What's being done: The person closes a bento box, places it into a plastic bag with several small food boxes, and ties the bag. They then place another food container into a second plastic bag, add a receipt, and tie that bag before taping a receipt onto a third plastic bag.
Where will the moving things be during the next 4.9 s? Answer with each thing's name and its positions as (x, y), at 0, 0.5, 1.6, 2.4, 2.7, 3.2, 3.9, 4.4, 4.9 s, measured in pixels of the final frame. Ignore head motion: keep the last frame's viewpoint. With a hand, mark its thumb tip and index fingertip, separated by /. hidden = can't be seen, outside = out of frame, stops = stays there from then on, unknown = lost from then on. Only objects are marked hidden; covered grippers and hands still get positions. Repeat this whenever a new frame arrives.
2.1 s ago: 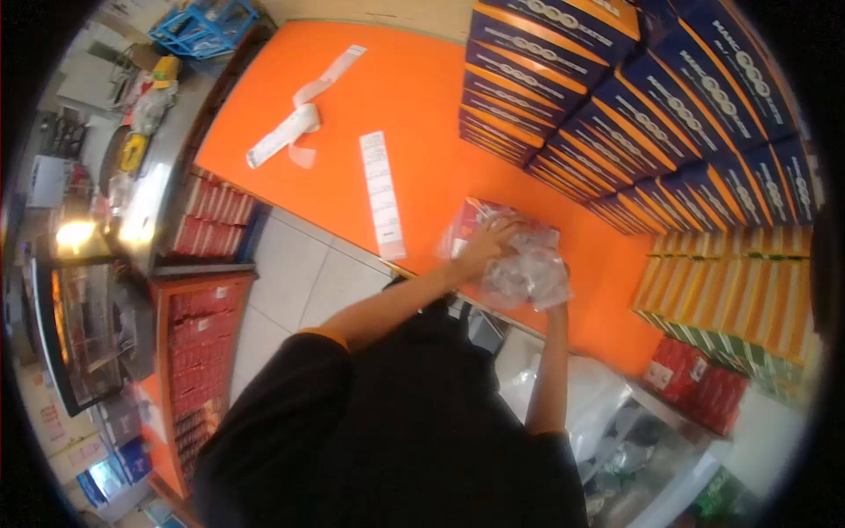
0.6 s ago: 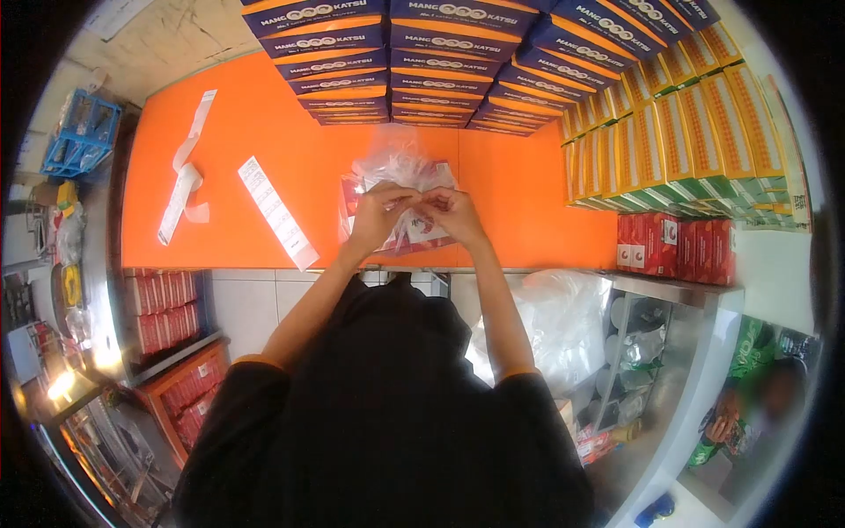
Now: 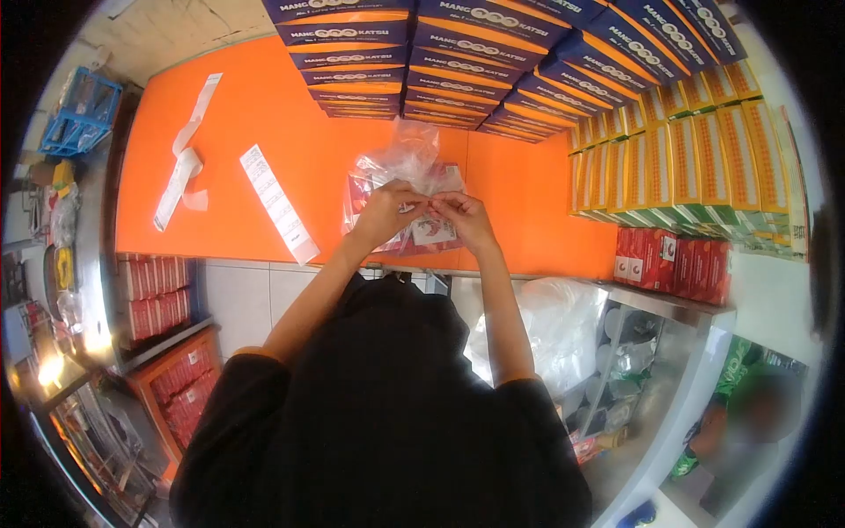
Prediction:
long twisted receipt strip: (188, 129) (188, 129) (188, 129) (188, 129) (188, 129) (202, 166) (218, 185) (208, 190) (244, 250)
curled receipt with bold black print: (176, 189) (176, 189) (176, 189) (176, 189) (173, 184) (152, 185) (158, 194) stops
left hand: (423, 205)/(425, 198) (422, 205)/(424, 197) (420, 216)/(418, 205) (174, 197)/(184, 196) (166, 166)/(175, 171) (162, 178)/(155, 167) (232, 152)/(250, 133) (194, 174)/(200, 157) (236, 235)/(248, 229)
right hand: (436, 199)/(432, 196) (435, 200)/(431, 197) (438, 219)/(436, 219) (380, 216)/(383, 225) (210, 197)/(215, 183) (207, 185)/(201, 182) (217, 232)/(209, 226) (204, 174)/(207, 156) (255, 241)/(270, 223)

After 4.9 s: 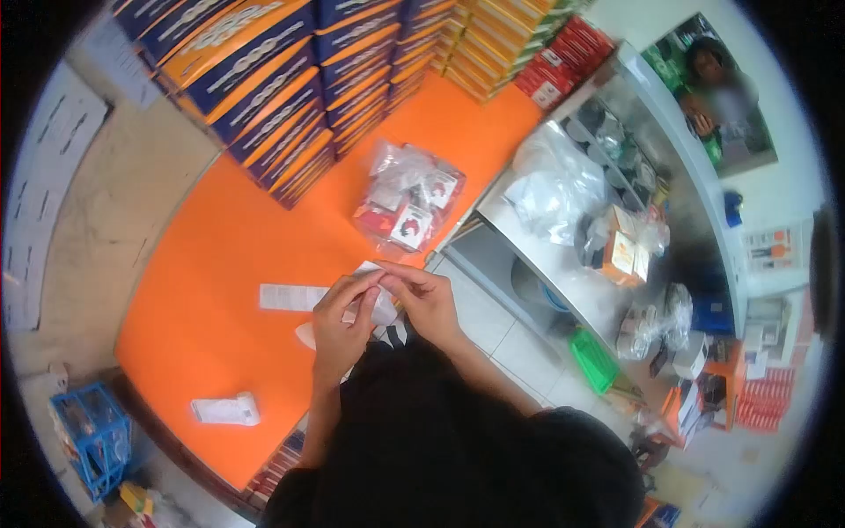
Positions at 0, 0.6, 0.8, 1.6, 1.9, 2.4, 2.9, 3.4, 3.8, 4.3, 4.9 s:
long twisted receipt strip: (378, 304) (420, 291) (418, 285) (372, 317) (312, 326) (246, 298) (160, 253) (223, 259) (219, 288) stops
curled receipt with bold black print: (226, 411) (226, 411) (226, 411) (226, 411) (226, 411) (226, 411) (226, 411) (226, 411) (201, 416) (173, 398) (185, 344)
left hand: (373, 285)/(378, 271) (428, 262)/(430, 255) (424, 263)/(425, 252) (368, 316)/(364, 311) (297, 322)/(293, 317) unknown
right hand: (385, 280)/(380, 261) (440, 265)/(443, 248) (435, 257)/(433, 245) (452, 202)/(445, 181) (423, 274)/(405, 226) unknown

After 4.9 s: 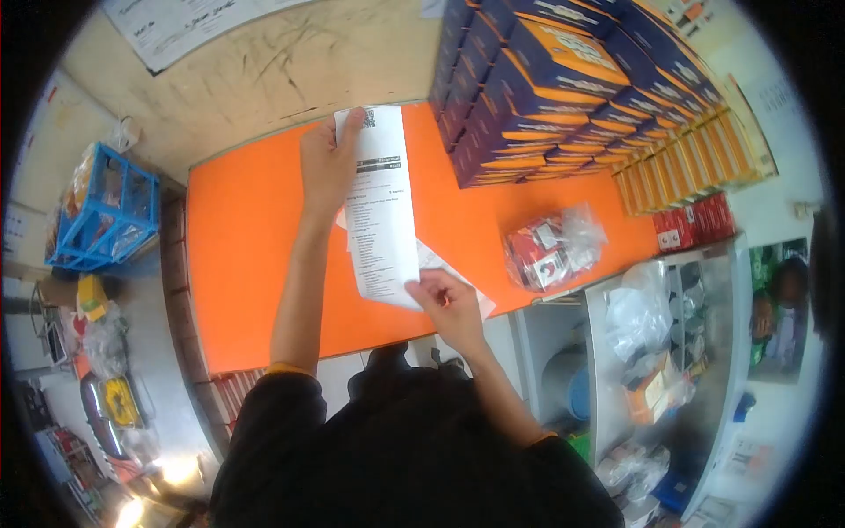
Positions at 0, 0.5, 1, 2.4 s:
curled receipt with bold black print: (380, 211) (601, 450) (628, 499) (721, 428)
left hand: (362, 108)/(368, 121) (602, 452)/(610, 451) (635, 498)/(637, 497) (735, 432)/(739, 428)
right hand: (410, 288)/(413, 285) (609, 470)/(612, 460) (633, 508)/(631, 504) (737, 430)/(737, 427)

